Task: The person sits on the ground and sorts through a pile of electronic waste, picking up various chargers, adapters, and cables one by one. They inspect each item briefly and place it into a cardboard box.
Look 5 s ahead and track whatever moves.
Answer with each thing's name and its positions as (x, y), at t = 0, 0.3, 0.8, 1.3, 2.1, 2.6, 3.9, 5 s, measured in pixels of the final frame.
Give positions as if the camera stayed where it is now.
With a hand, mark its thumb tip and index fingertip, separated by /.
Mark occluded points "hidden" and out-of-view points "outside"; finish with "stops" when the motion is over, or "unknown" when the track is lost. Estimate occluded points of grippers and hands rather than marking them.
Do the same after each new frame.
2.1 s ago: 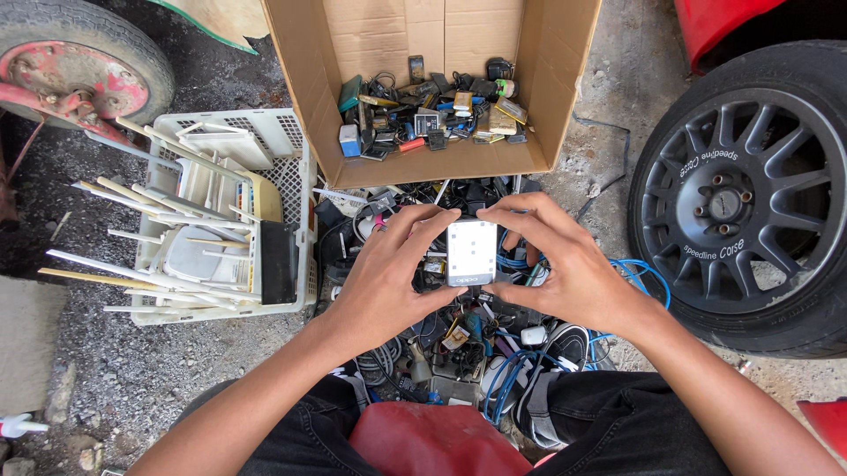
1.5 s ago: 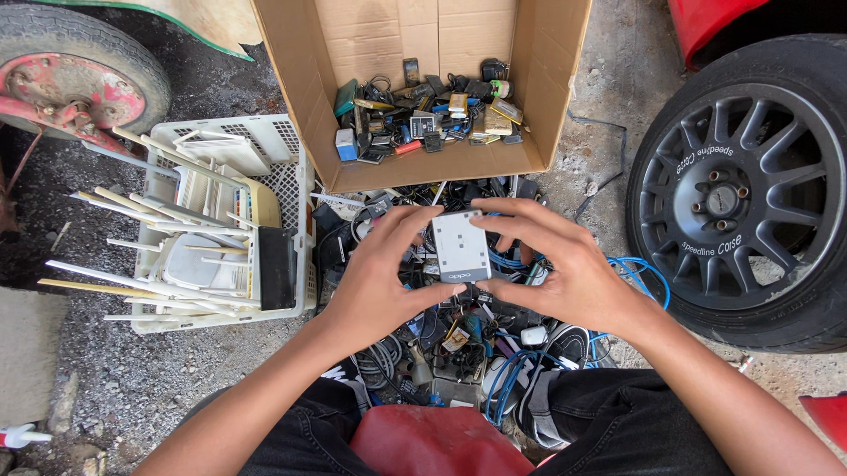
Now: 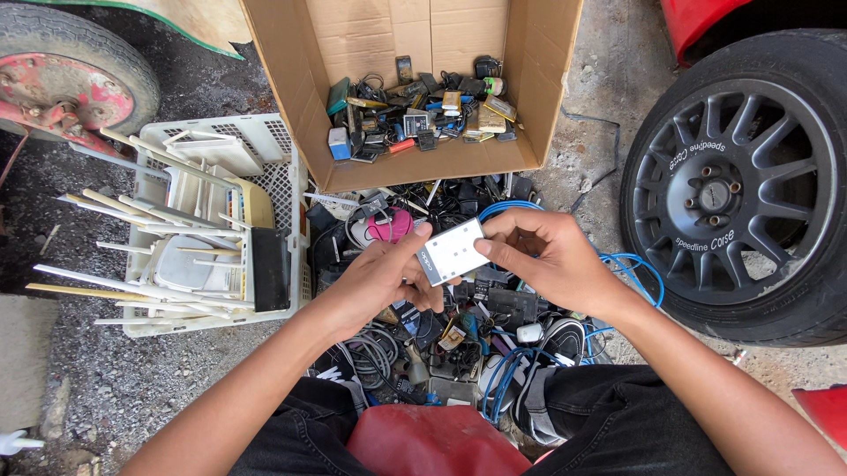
white phone battery: (454, 251) (445, 252) (437, 197) (388, 174) hidden hidden hidden hidden
left hand: (428, 227)/(451, 300) (413, 214)/(429, 280) (407, 237)/(407, 234) (391, 240)/(385, 244) (373, 221)/(373, 211) (399, 269)/(393, 265) (471, 266)/(470, 261) (463, 314)/(458, 247)
right hand: (479, 249)/(468, 237) (471, 260)/(466, 264) (456, 194)/(457, 198) (399, 178)/(400, 182) (401, 198)/(396, 194) (477, 254)/(461, 250) (504, 231)/(496, 234) (493, 291)/(492, 247)

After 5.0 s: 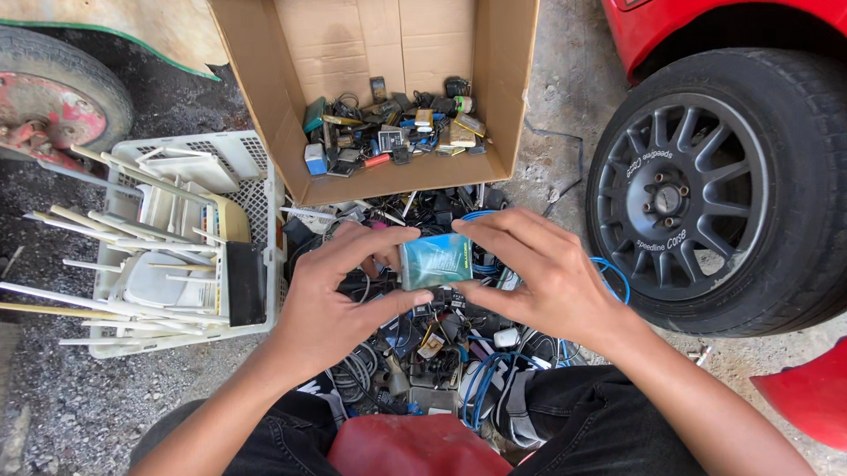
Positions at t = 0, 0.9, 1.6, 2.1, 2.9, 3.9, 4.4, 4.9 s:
blue-green phone battery: (435, 260) (434, 251) (422, 281) (428, 238) (429, 234) (430, 211) (399, 161) (400, 131)
left hand: (427, 293)/(419, 229) (420, 255)/(421, 246) (423, 280)/(426, 276) (401, 260)/(405, 246) (392, 259)/(393, 201) (398, 239)/(393, 218) (395, 247)/(390, 247) (368, 213)/(367, 213)
right hand: (455, 272)/(451, 229) (443, 265)/(434, 268) (442, 273)/(432, 265) (456, 243)/(448, 233) (456, 244)/(450, 210) (442, 227)/(438, 219) (408, 169)/(402, 177) (397, 168)/(396, 170)

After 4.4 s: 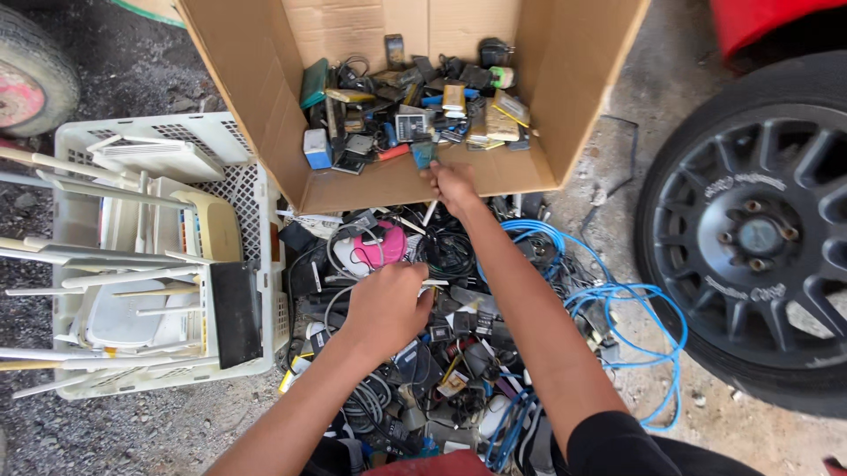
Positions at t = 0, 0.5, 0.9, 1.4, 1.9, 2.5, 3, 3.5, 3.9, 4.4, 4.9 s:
blue-green phone battery: (423, 153) (427, 115) stops
black phone battery with barcode label: hidden hidden hidden hidden hidden hidden (497, 288) (528, 392) (522, 471) (513, 451) (520, 438)
left hand: (426, 295)/(418, 292) (391, 245)/(389, 242) (400, 264)/(394, 257) (423, 300)/(426, 281) (484, 323)/(480, 323) (488, 307)/(490, 298) (493, 278)/(494, 266) (479, 384)/(481, 354) outside/(472, 396) (489, 470)/(512, 425) (479, 452)/(512, 424)
right hand: (433, 162)/(425, 171) (420, 161)/(418, 162) (434, 200)/(428, 195) (521, 365)/(495, 358) (591, 365)/(564, 355) (580, 326)/(565, 329) (578, 330)/(558, 303) (576, 431)/(567, 416) outside (546, 451)/(545, 404) (541, 445)/(526, 407)

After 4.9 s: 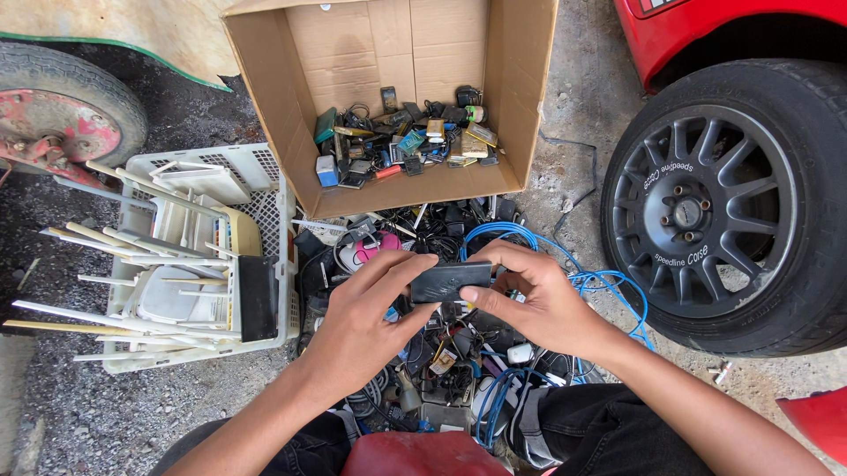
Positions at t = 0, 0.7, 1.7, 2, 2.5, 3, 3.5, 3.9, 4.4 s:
left hand: (424, 298)/(436, 256) (443, 307)/(437, 294) (426, 282)/(430, 260) (417, 280)/(420, 253) (422, 286)/(430, 277) (450, 302)/(444, 271) (447, 307)/(447, 292) (431, 285)/(432, 271) (430, 282)/(437, 268)
right hand: (466, 290)/(454, 265) (462, 308)/(456, 294) (467, 298)/(461, 285) (470, 282)/(458, 266) (475, 286)/(478, 298) (475, 285)/(472, 290) (465, 291)/(455, 280) (467, 276)/(451, 273) (491, 248)/(455, 259)

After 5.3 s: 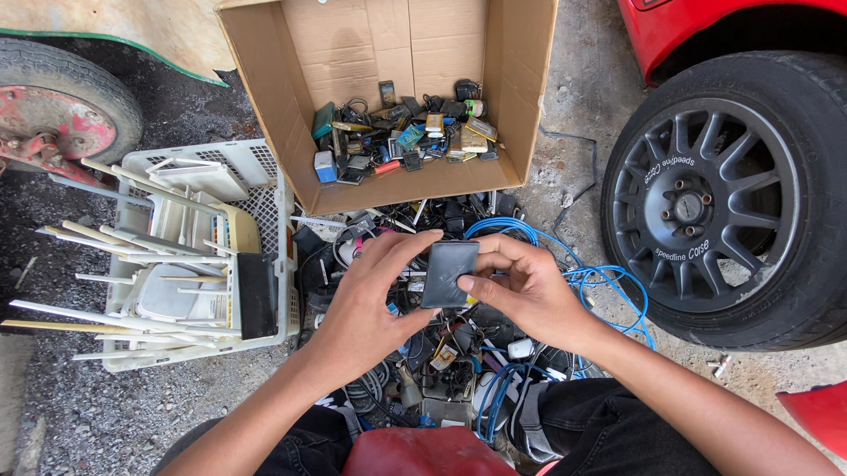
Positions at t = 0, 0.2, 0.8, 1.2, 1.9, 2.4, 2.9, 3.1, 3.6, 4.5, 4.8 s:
black phone battery with barcode label: (450, 274) (451, 268) (442, 269) (448, 274) (450, 281) (452, 279) (452, 294) (451, 272) (450, 271) (460, 286) (445, 276)
left hand: (432, 303)/(438, 226) (433, 305)/(428, 226) (430, 276)/(445, 275) (437, 289)/(448, 278) (460, 317)/(449, 272) (444, 289)/(436, 276) (457, 317)/(436, 273) (450, 306)/(423, 250) (419, 250)/(446, 276) (434, 299)/(452, 297) (408, 275)/(424, 259)
right hand: (459, 281)/(450, 255) (466, 278)/(459, 261) (474, 281)/(454, 252) (462, 305)/(454, 230) (450, 314)/(446, 241) (458, 312)/(456, 237) (447, 325)/(444, 249) (456, 311)/(458, 232) (468, 287)/(454, 255) (460, 261)/(427, 278) (449, 279)/(444, 249)

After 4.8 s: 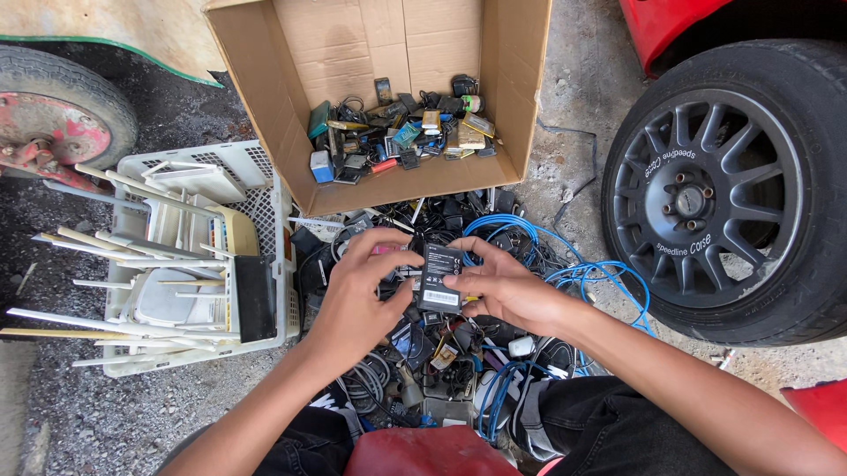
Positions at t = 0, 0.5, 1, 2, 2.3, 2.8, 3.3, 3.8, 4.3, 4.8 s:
black phone battery with barcode label: (442, 278) (424, 201) (373, 166) hidden hidden hidden hidden hidden hidden hidden
black charger with bundled cable: hidden hidden hidden hidden hidden hidden (460, 279) (437, 237) (427, 250) (430, 261)
left hand: (404, 279)/(419, 263) (402, 261)/(401, 239) (376, 253)/(371, 235) (380, 273)/(380, 265) (398, 298)/(397, 296) (448, 319)/(462, 310) (443, 294)/(445, 286) (435, 244)/(444, 238) (401, 257)/(423, 234) (405, 261)/(427, 233)
right hand: (445, 282)/(441, 251) (424, 199)/(436, 188) (377, 177)/(387, 171) (437, 273)/(421, 277) (471, 285)/(458, 282) (502, 262)/(484, 255) (500, 257)/(481, 249) (467, 259)/(489, 173) (478, 244)/(467, 208) (474, 268)/(455, 238)

